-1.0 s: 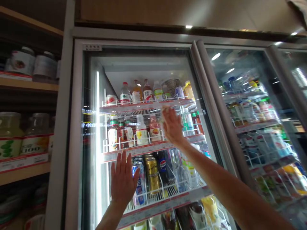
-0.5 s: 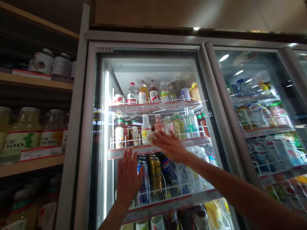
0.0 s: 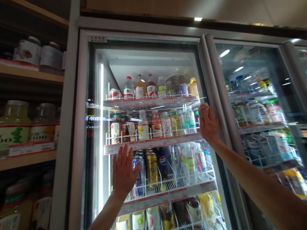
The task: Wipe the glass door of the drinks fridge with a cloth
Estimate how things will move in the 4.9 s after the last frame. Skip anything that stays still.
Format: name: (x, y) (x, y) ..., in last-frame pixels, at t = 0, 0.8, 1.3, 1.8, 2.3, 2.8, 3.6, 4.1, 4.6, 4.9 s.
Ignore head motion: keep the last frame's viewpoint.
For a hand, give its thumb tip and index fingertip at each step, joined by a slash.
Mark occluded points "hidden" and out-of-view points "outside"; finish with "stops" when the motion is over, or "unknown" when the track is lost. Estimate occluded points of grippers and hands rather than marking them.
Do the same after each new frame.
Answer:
small whitish cloth: (203, 107) (183, 132) (161, 163) (171, 156) (164, 182) (148, 155) (191, 186) (260, 156) outside hidden
glass fridge door: (150, 157) (150, 157) (150, 157) (150, 157) (150, 157) (150, 157) (150, 157) (171, 159) (252, 186) hidden
left hand: (139, 161)/(133, 149) (141, 175)/(139, 162) (142, 189)/(142, 174) (141, 201)/(141, 186) (143, 203)/(143, 188) outside/(135, 214) (176, 221)/(169, 202) (252, 194)/(240, 186) outside unknown
right hand: (198, 126)/(198, 115) (187, 148)/(183, 137) (170, 170)/(160, 163) (179, 178)/(172, 167) (174, 185)/(163, 178) (154, 182)/(146, 172) (203, 180)/(195, 178) (264, 164)/(258, 152) unknown

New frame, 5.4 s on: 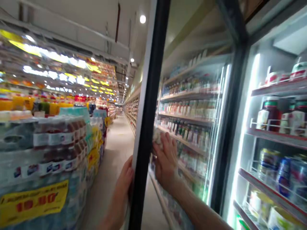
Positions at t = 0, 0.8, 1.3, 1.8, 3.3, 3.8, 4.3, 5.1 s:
small whitish cloth: (157, 136) (171, 95) (219, 99) (205, 109) (186, 134) (215, 102) (184, 110) (185, 104)
glass fridge door: (189, 144) (195, 132) (196, 133) (193, 133) (194, 137) (196, 135) (204, 135) (187, 134)
left hand: (131, 167)/(136, 155) (169, 117)/(167, 102) (170, 120)/(169, 106) (180, 128)/(183, 114) (176, 131)/(180, 118) (175, 131)/(179, 119) (173, 125)/(174, 112) (182, 115)/(187, 104)
right hand: (163, 153)/(159, 137) (184, 104)/(181, 92) (205, 109)/(207, 100) (202, 118)/(203, 109) (195, 137)/(198, 127) (199, 113)/(203, 103) (186, 119)/(186, 107) (198, 125)/(202, 116)

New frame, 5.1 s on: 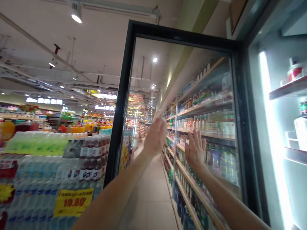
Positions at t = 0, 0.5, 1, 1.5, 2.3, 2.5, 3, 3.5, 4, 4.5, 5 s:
small whitish cloth: (161, 121) (167, 168) (139, 140) (166, 185) (162, 160) (158, 153) (154, 134) (165, 131) (160, 116) (175, 118) (174, 124)
left hand: (159, 132)/(161, 121) (162, 154)/(171, 144) (141, 159)/(144, 146) (154, 175)/(166, 168) (160, 158)/(168, 149) (153, 151)/(161, 141) (155, 142)/(158, 130) (159, 130)/(162, 118) (162, 125)/(165, 115) (173, 123)/(176, 112) (172, 133)/(170, 118)
right hand: (186, 143)/(188, 132) (186, 144)/(188, 132) (186, 144)/(188, 133) (187, 145)/(187, 133) (191, 147)/(190, 136) (191, 148)/(190, 136) (190, 148)/(190, 137) (191, 147)/(190, 136) (191, 147)/(190, 137) (191, 147)/(190, 137) (181, 136)/(181, 122)

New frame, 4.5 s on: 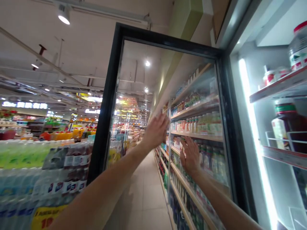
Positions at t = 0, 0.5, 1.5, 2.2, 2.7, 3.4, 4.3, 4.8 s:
small whitish cloth: (165, 123) (164, 129) (197, 130) (212, 152) (175, 172) (207, 182) (178, 175) (205, 157)
glass fridge door: (170, 158) (168, 158) (165, 157) (164, 157) (164, 157) (163, 155) (164, 157) (165, 157)
left hand: (164, 127)/(166, 116) (162, 138)/(160, 123) (149, 137)/(145, 123) (151, 170)/(148, 155) (149, 189)/(147, 174) stops
right hand: (182, 151)/(180, 141) (170, 141)/(170, 127) (189, 139)/(191, 129) (197, 163)/(199, 150) (182, 187)/(178, 173) (196, 197)/(197, 182) (186, 186)/(182, 172) (189, 172)/(190, 159)

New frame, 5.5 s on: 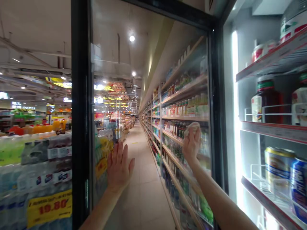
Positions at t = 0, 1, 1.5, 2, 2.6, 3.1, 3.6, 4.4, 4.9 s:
small whitish cloth: (193, 128) (168, 119) (196, 105) (159, 106) (145, 83) (97, 170) (98, 168) (141, 155) (172, 134)
glass fridge door: (154, 137) (154, 142) (153, 138) (151, 138) (154, 141) (155, 143) (155, 142) (155, 146) (154, 141)
left hand: (132, 158)/(126, 147) (130, 147)/(124, 135) (129, 134)/(121, 120) (128, 131)/(120, 116) (104, 148)/(101, 131) (89, 174)/(85, 157) (90, 155)/(78, 138) (122, 155)/(118, 141) (128, 155)/(124, 142)
right hand: (179, 141)/(180, 131) (166, 131)/(164, 120) (183, 114)/(186, 105) (169, 114)/(166, 104) (138, 109)/(134, 96) (107, 171)/(92, 166) (108, 159)/(93, 156) (151, 159)/(141, 153) (166, 151)/(166, 138)

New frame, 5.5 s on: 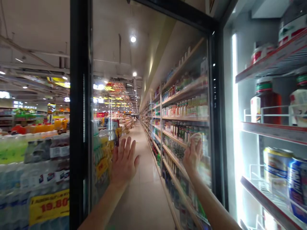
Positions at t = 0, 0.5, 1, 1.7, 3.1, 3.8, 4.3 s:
small whitish cloth: (196, 139) (166, 146) (202, 136) (196, 132) (190, 126) (192, 124) (191, 115)
right hand: (181, 153)/(184, 141) (174, 153)/(171, 143) (188, 145)/(190, 135) (182, 143)/(183, 133) (177, 140)/(176, 130) (181, 136)/(182, 126) (185, 128)/(185, 119)

